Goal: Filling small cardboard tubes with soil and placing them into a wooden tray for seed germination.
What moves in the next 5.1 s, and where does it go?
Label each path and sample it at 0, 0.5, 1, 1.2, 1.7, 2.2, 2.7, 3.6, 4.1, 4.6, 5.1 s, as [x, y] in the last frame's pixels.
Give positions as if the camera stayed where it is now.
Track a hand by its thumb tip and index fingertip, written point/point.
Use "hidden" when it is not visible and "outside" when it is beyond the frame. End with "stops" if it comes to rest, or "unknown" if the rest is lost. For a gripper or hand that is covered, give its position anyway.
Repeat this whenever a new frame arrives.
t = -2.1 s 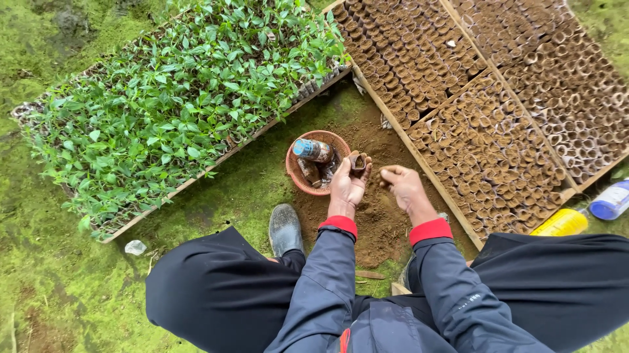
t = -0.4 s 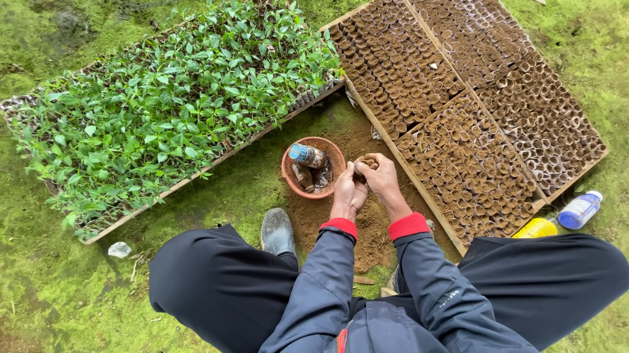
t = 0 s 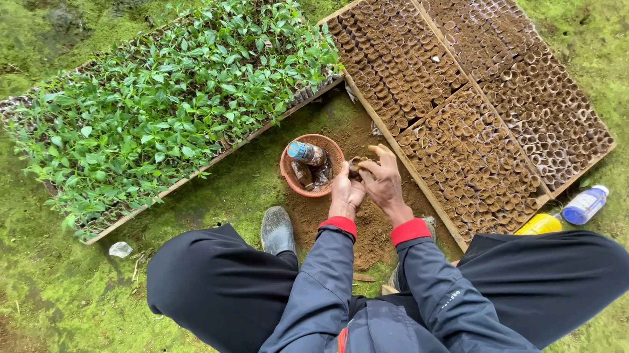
right hand: [362, 170]/[360, 165] [358, 169]/[359, 166] [364, 178]/[366, 174] [350, 187]/[356, 168] [360, 196]/[358, 195] [374, 162]/[372, 155] [366, 167]/[362, 161] [369, 163]/[375, 158] [374, 173]/[377, 171] [366, 213]/[366, 212] [370, 166]/[368, 160]

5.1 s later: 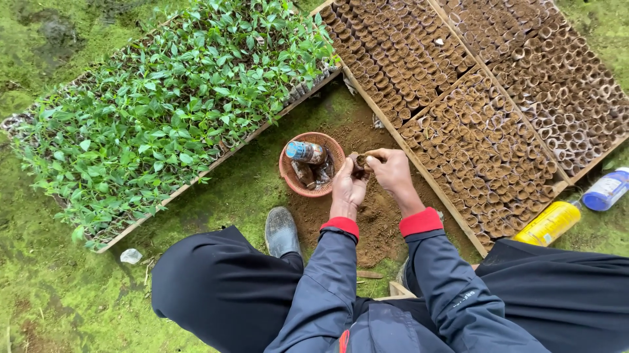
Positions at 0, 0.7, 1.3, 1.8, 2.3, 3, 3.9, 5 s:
small soil-filled seedling tube: [360, 165] [361, 165] [372, 166] [365, 168] [370, 166] [373, 168] [441, 183] [521, 201]
left hand: [347, 158]/[353, 153] [353, 158]/[360, 155] [359, 159]/[367, 157] [354, 160]/[360, 160] [359, 158]/[366, 156] [364, 155]/[370, 155] [433, 172]/[438, 177] [506, 192]/[498, 196]
right hand: [369, 159]/[367, 152] [363, 160]/[369, 153] [391, 162]/[391, 158] [370, 216]/[372, 201] [393, 164]/[393, 158] [372, 158]/[380, 153] [452, 182]/[446, 176] [523, 201]/[522, 197]

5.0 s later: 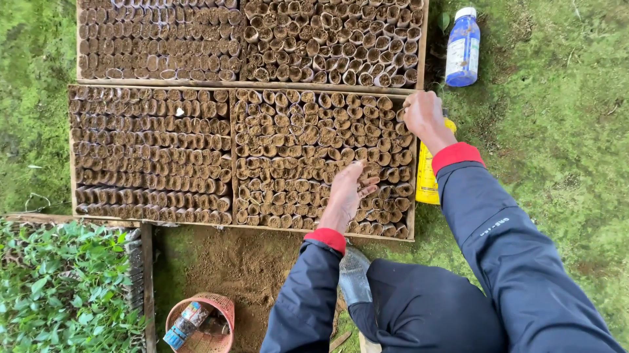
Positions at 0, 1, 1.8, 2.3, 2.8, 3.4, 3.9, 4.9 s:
small soil-filled seedling tube: hidden hidden hidden hidden hidden [192, 319] [205, 309] [237, 282]
left hand: [359, 163]/[363, 161] [323, 197]/[333, 193] [235, 297]/[244, 296] [230, 307]/[245, 303] [246, 297]/[251, 293] [197, 323]/[212, 313] [198, 310]/[202, 309] [228, 279]/[230, 278]
right hand: [405, 111]/[401, 107] [405, 110]/[403, 107] [142, 249]/[156, 244] [229, 269]/[244, 263] [204, 298]/[214, 294] [195, 324]/[192, 323] [207, 310]/[207, 308] [235, 290]/[239, 282]

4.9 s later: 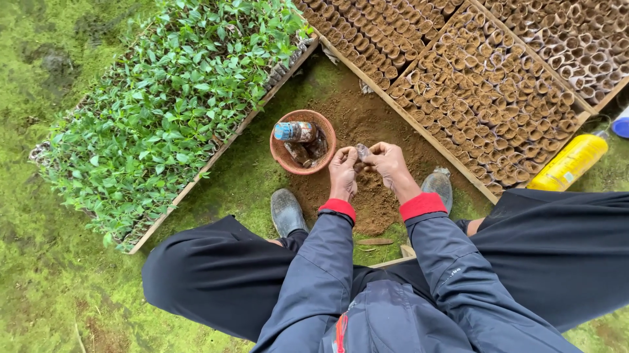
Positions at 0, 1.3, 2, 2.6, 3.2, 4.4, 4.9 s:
small soil-filled seedling tube: [362, 153] [338, 153] [338, 147] [335, 146] [338, 147] [342, 147] [323, 147]
left hand: [353, 147]/[353, 148] [328, 148]/[328, 150] [326, 142]/[327, 144] [326, 140]/[327, 144] [328, 140]/[329, 144] [330, 142]/[340, 138] [310, 143]/[319, 138]
right hand: [362, 155]/[367, 152] [349, 169]/[363, 166] [360, 137]/[358, 135] [350, 140]/[344, 132] [348, 143]/[347, 136] [364, 155]/[367, 152] [340, 159]/[348, 139]

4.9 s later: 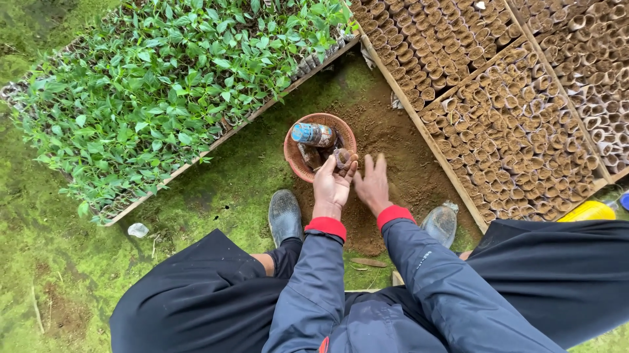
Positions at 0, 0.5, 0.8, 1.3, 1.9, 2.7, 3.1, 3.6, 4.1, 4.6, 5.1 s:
small soil-filled seedling tube: [343, 160] [351, 157] [357, 157] [359, 161] [359, 160] [350, 151] [345, 148] [351, 148] [357, 147] [362, 150] [362, 156]
left hand: [330, 153]/[341, 149] [340, 151]/[349, 148] [347, 151]/[355, 148] [348, 151]/[353, 150] [349, 149]/[355, 149] [339, 146]/[346, 145] [335, 144]/[341, 140] [340, 146]/[346, 141] [343, 142]/[350, 138] [350, 143]/[353, 144] [354, 146]/[356, 148]
right hand: [354, 173]/[368, 154] [376, 175]/[376, 170] [383, 146]/[380, 146] [371, 157]/[366, 149] [372, 169]/[365, 158] [386, 157]/[388, 151] [355, 163]/[377, 143] [360, 179]/[361, 165] [388, 153]/[386, 148] [374, 147]/[370, 143] [380, 157]/[370, 145]

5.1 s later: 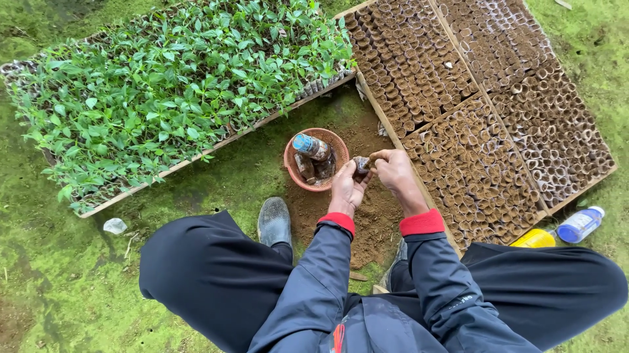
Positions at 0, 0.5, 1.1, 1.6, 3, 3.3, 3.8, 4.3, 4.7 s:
small soil-filled seedling tube: [361, 166] [361, 166] [360, 166] [360, 167] [363, 165] [361, 165] [342, 156] stops
left hand: [351, 159]/[354, 161] [349, 159]/[356, 160] [347, 159]/[356, 160] [345, 160]/[358, 160] [355, 157]/[361, 156] [351, 157]/[357, 156] [331, 149]/[338, 147] stops
right hand: [379, 164]/[371, 155] [364, 164]/[370, 154] [364, 173]/[369, 161] [372, 171]/[375, 164] [367, 168]/[366, 162] [371, 167]/[371, 161] [364, 199]/[382, 194] [363, 176]/[374, 164] [348, 191]/[348, 181]

